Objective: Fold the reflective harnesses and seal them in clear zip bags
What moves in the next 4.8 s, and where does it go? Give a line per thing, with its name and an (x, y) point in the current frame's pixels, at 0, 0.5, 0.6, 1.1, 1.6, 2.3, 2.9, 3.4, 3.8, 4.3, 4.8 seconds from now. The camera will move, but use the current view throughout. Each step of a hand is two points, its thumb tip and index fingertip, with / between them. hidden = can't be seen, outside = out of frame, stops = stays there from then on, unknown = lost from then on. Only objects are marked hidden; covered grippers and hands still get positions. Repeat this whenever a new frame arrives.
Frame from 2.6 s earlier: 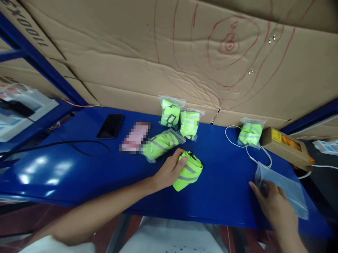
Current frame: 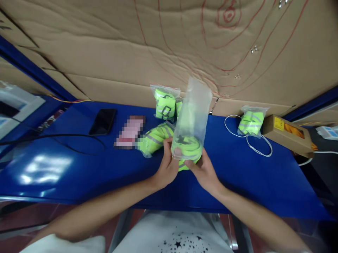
neon yellow reflective harness: (188, 153) (193, 148) (194, 149) (193, 148) (188, 139) (186, 134) (204, 174) (179, 170) (177, 168) (178, 170) (179, 174)
clear zip bag: (192, 118) (183, 107) (182, 112) (174, 118) (169, 117) (186, 134) (203, 169) (181, 164) (178, 162) (180, 164) (181, 168)
left hand: (180, 146)/(179, 142) (188, 136)/(187, 126) (192, 136)/(190, 128) (195, 145)/(195, 137) (193, 141)/(192, 135) (201, 150)/(205, 155) (179, 139)/(190, 167) (188, 152)/(187, 148) (181, 139)/(185, 141) (182, 141)/(187, 142) (187, 151)/(190, 144)
right hand: (185, 162)/(189, 146) (192, 154)/(196, 144) (191, 154)/(195, 144) (191, 154)/(194, 145) (195, 151)/(192, 143) (193, 165)/(185, 156) (214, 151)/(208, 149) (204, 149)/(204, 151) (205, 147)/(203, 147) (203, 149)/(204, 152) (202, 153)/(205, 157)

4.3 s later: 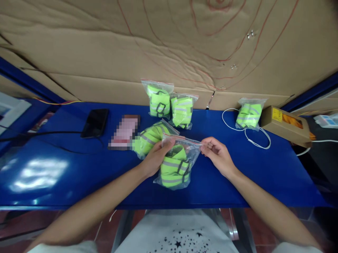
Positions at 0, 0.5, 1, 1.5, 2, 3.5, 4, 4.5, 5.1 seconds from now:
neon yellow reflective harness: (175, 168) (177, 172) (178, 179) (181, 185) (181, 181) (186, 193) (188, 190) (210, 137) (208, 113)
clear zip bag: (177, 162) (178, 166) (180, 173) (183, 179) (183, 177) (186, 190) (189, 184) (210, 134) (208, 111)
bagged neon reflective harness: (151, 138) (151, 138) (151, 138) (151, 138) (151, 138) (151, 138) (151, 138) (151, 138) (160, 133)
left hand: (178, 138)/(184, 139) (184, 148)/(187, 141) (190, 157)/(191, 147) (191, 159)/(196, 149) (187, 148)/(188, 152) (191, 161)/(190, 163) (187, 152)/(189, 157) (185, 159)/(188, 148) (160, 142)/(159, 126)
right hand: (201, 145)/(202, 148) (199, 149)/(203, 153) (197, 155)/(200, 156) (195, 158)/(199, 161) (194, 157)/(194, 157) (191, 163)/(192, 165) (195, 160)/(199, 163) (214, 118)/(216, 120) (227, 101)/(224, 99)

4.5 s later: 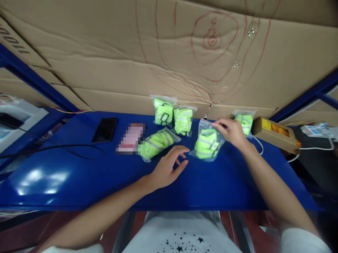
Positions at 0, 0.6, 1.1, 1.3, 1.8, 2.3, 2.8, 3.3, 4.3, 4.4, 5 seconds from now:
neon yellow reflective harness: (208, 143) (205, 122) stops
clear zip bag: (208, 141) (205, 121) stops
bagged neon reflective harness: (157, 143) (164, 139) (223, 125) (228, 120) stops
neon yellow reflective harness: (163, 113) (163, 113) (163, 113) (168, 112) (164, 116) (167, 132) (173, 139) (174, 139) (175, 143) stops
clear zip bag: (163, 110) (163, 110) (163, 110) (168, 110) (164, 113) (168, 134) (177, 141) (176, 142) (177, 145) stops
left hand: (186, 162)/(189, 152) (164, 147)/(164, 133) (211, 141)/(213, 121) (173, 108)/(169, 90) (155, 105)/(159, 100) (180, 146)/(182, 146) (189, 151)/(188, 154) (188, 155)/(187, 157) (146, 130)/(144, 125) (146, 129)/(144, 126) (136, 148)/(128, 134)
right hand: (211, 126)/(213, 128) (221, 112)/(219, 111) (223, 131)/(224, 122) (236, 119)/(234, 117) (235, 116)/(247, 107) (180, 135)/(183, 144) (189, 148)/(190, 152) (187, 153)/(189, 154) stops

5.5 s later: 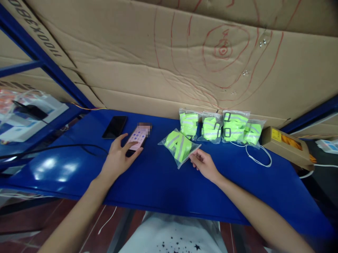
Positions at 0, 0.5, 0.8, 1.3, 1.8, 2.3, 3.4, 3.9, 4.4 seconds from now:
neon yellow reflective harness: (178, 145) (178, 146) (178, 146) (176, 146) (187, 153) (188, 137) (196, 137) (191, 145) (201, 140)
clear zip bag: (180, 148) (180, 148) (180, 148) (179, 149) (187, 153) (183, 135) (195, 137) (210, 119) (247, 159)
left hand: (140, 149)/(137, 142) (138, 151)/(135, 147) (153, 142)/(149, 127) (177, 165)/(172, 163) (178, 142)/(177, 151) (165, 127)/(164, 133) (172, 133)/(174, 135) (183, 151)/(182, 136) (185, 134)/(180, 120)
right hand: (190, 155)/(191, 160) (189, 155)/(191, 160) (189, 155)/(191, 160) (189, 159)/(189, 163) (202, 159)/(203, 167) (207, 142)/(206, 138) (210, 134)/(212, 134) (222, 97)/(222, 97) (255, 139)/(266, 134)

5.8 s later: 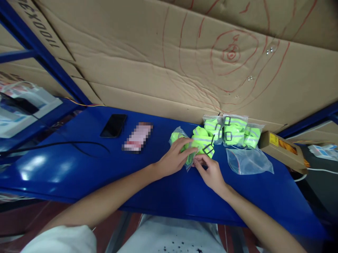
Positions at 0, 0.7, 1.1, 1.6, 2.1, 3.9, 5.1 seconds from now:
neon yellow reflective harness: (213, 128) (213, 128) (213, 128) (213, 128) (213, 128) (213, 128) (202, 164)
clear zip bag: (213, 126) (213, 126) (213, 126) (213, 126) (213, 126) (213, 126) (201, 162)
neon yellow reflective harness: (180, 142) (186, 146) (186, 144) (186, 145) (186, 147) (181, 133) (184, 136)
clear zip bag: (182, 145) (187, 148) (188, 147) (189, 149) (188, 150) (222, 160) (232, 168)
left hand: (186, 155)/(197, 151) (195, 170)/(193, 171) (192, 166)/(190, 165) (196, 168)/(190, 164) (193, 169)/(191, 171) (179, 141)/(175, 127) (194, 162)/(186, 159)
right hand: (194, 162)/(194, 162) (197, 166)/(196, 168) (194, 164)/(198, 166) (196, 163)/(194, 167) (197, 170)/(195, 173) (236, 140)/(236, 143) (210, 158)/(198, 155)

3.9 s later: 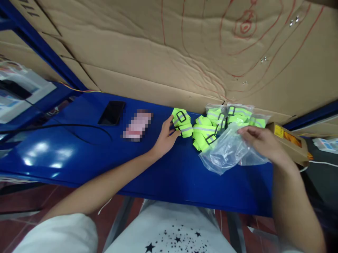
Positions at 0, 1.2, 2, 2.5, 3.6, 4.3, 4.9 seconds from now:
neon yellow reflective harness: (216, 118) (204, 153) (203, 164) (203, 155) (201, 120) stops
clear zip bag: (216, 116) (203, 151) (202, 160) (202, 151) (245, 70) (248, 119) (234, 165)
clear zip bag: (224, 150) (237, 157) stops
left hand: (180, 130)/(176, 115) (195, 151)/(187, 148) (198, 164)/(192, 162) (193, 145)/(190, 150) (184, 133)/(184, 131) (196, 121)/(193, 108) (231, 204)/(235, 177)
right hand: (241, 129)/(240, 133) (213, 147)/(200, 144) (196, 157)/(197, 160) (202, 155)/(205, 159) (301, 27)/(281, 54) (275, 110)/(275, 98) (224, 157)/(222, 142)

